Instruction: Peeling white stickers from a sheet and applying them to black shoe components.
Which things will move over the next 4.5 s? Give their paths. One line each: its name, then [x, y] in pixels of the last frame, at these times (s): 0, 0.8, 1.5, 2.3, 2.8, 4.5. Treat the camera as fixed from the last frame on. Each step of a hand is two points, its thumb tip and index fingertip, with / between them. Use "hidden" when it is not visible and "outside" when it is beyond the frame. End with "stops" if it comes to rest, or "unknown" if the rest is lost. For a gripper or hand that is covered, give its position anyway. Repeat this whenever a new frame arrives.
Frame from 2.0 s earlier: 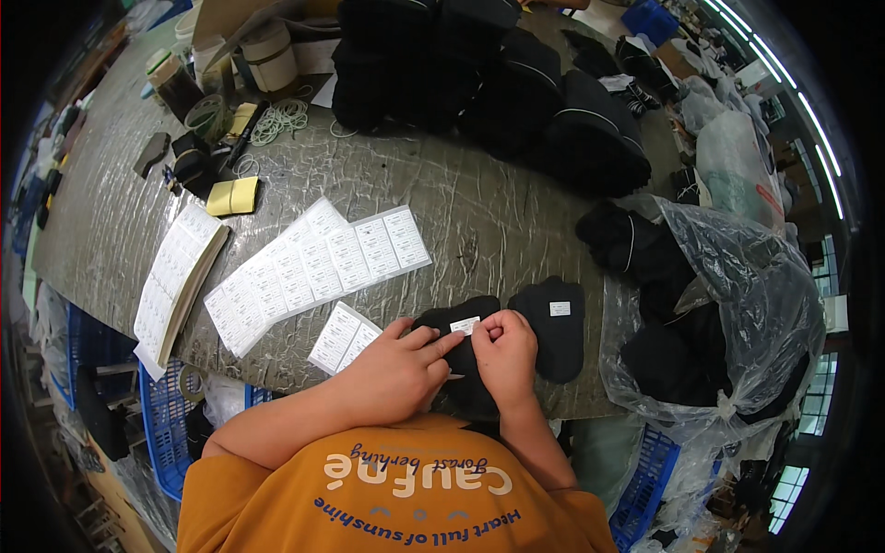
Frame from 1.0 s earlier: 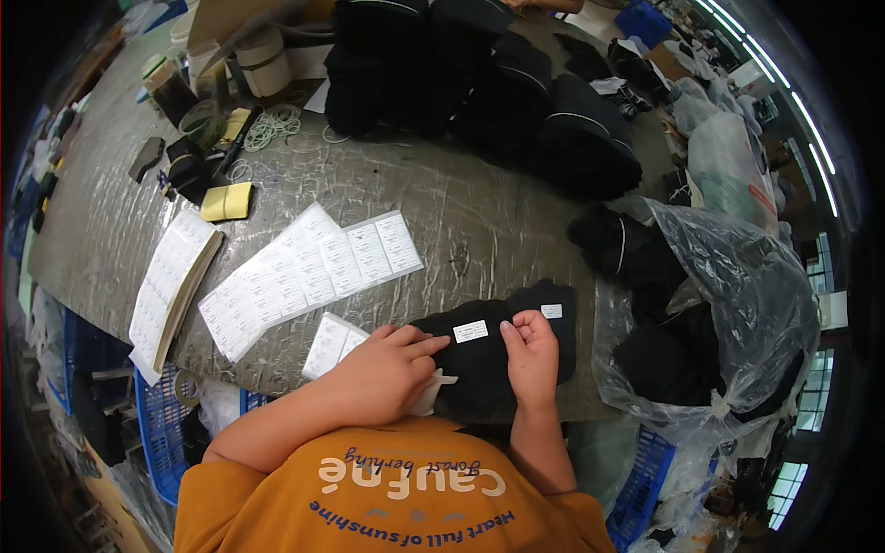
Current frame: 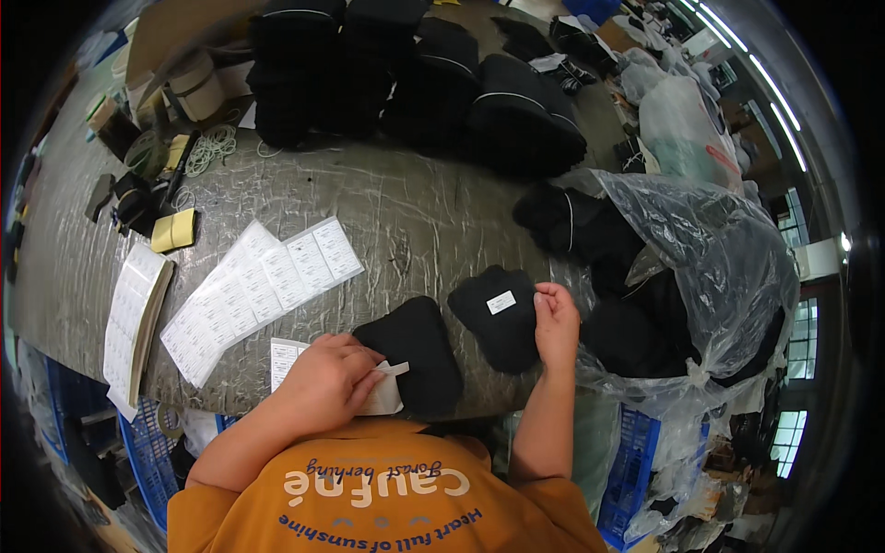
black shoe component: [419, 354] [419, 354] [419, 354] [419, 354] [414, 359] [492, 316]
partly peeled sticker sheet: [383, 391] [381, 392] [380, 405] [388, 405] [386, 402] [375, 375]
white sticker: hidden [399, 363] [409, 341] [404, 337] [406, 334] [498, 297]
left hand: [370, 379]/[373, 370] [377, 375]/[359, 379] [382, 401]/[380, 378] [388, 396]/[387, 367] [386, 392]/[388, 364] [368, 350]/[358, 355]
right hand: [530, 298]/[535, 286] [430, 353]/[428, 341] [422, 333]/[423, 333] [417, 331]/[420, 329] [430, 324]/[443, 311] [462, 326]/[468, 315]

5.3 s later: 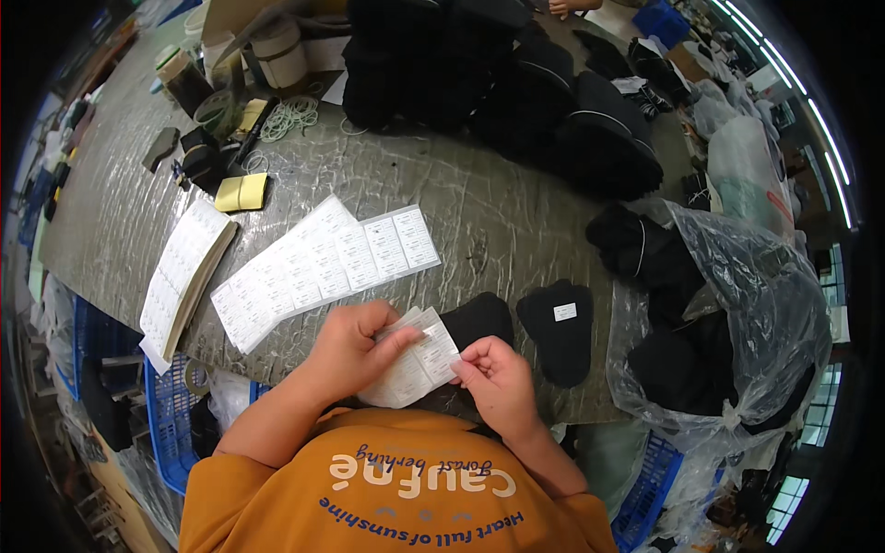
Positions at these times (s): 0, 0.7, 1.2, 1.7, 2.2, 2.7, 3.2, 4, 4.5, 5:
black shoe component: [478, 325] [478, 325] [478, 325] [469, 350] [512, 345] [560, 331] stops
black shoe component: hidden hidden hidden hidden hidden [476, 332] [476, 332] [476, 332] [476, 332] [478, 356]
partly peeled sticker sheet: [413, 361] [437, 394] [441, 393] [443, 393] [441, 394] [441, 381] [435, 379] [433, 402] stops
white sticker: [445, 368] [472, 331] [469, 330] [469, 327] [519, 321] [565, 312] stops
left hand: [415, 340]/[393, 338] [428, 386]/[422, 375] [433, 386]/[426, 373] [435, 384]/[433, 371] [432, 387]/[424, 377] [436, 362]/[422, 359] [424, 361]/[409, 361] [434, 387]/[431, 374] stops
right hand: [447, 368]/[455, 358] [485, 325]/[487, 328] [481, 324]/[483, 325] [488, 322]/[501, 310] [546, 310]/[555, 315] [476, 380]/[482, 368] [461, 382]/[468, 375] [486, 327]/[489, 330] [486, 327]/[490, 326] [486, 328]/[503, 312]

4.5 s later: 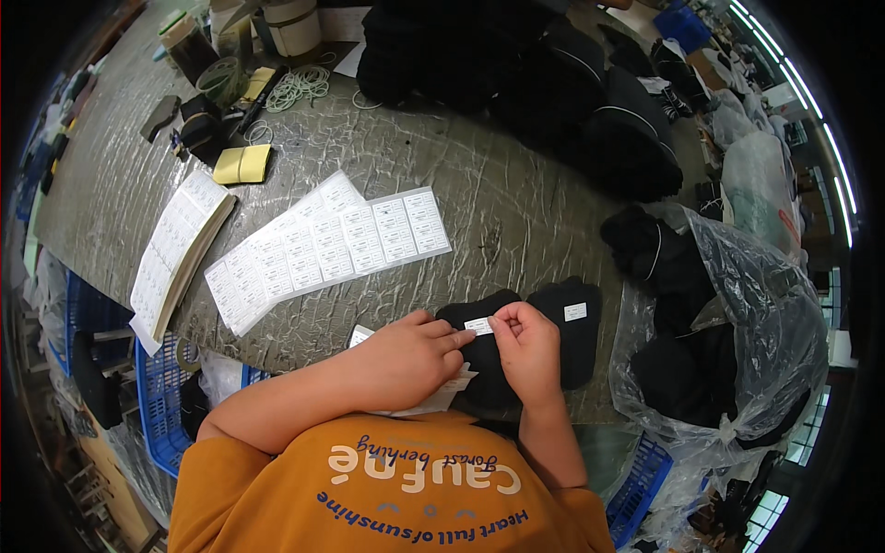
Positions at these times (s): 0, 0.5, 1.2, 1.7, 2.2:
black shoe component: [484, 351] [484, 350] [505, 346] [567, 329] [567, 329]
partly peeled sticker sheet: [438, 395] [439, 395] [427, 390] [440, 376] [428, 372]
white sticker: [478, 326] [481, 323] [508, 319] [572, 315] [572, 315]
white sticker: hidden hidden hidden [466, 356] [494, 340]
left hand: [442, 378]/[437, 366] [442, 376]/[439, 366] [432, 373]/[435, 361] [445, 352]/[432, 351] [432, 359]/[423, 352]
right hand: [493, 320]/[498, 319] [493, 321]/[512, 305] [539, 318]/[551, 324] [518, 348]/[519, 338] [508, 343]/[513, 346]

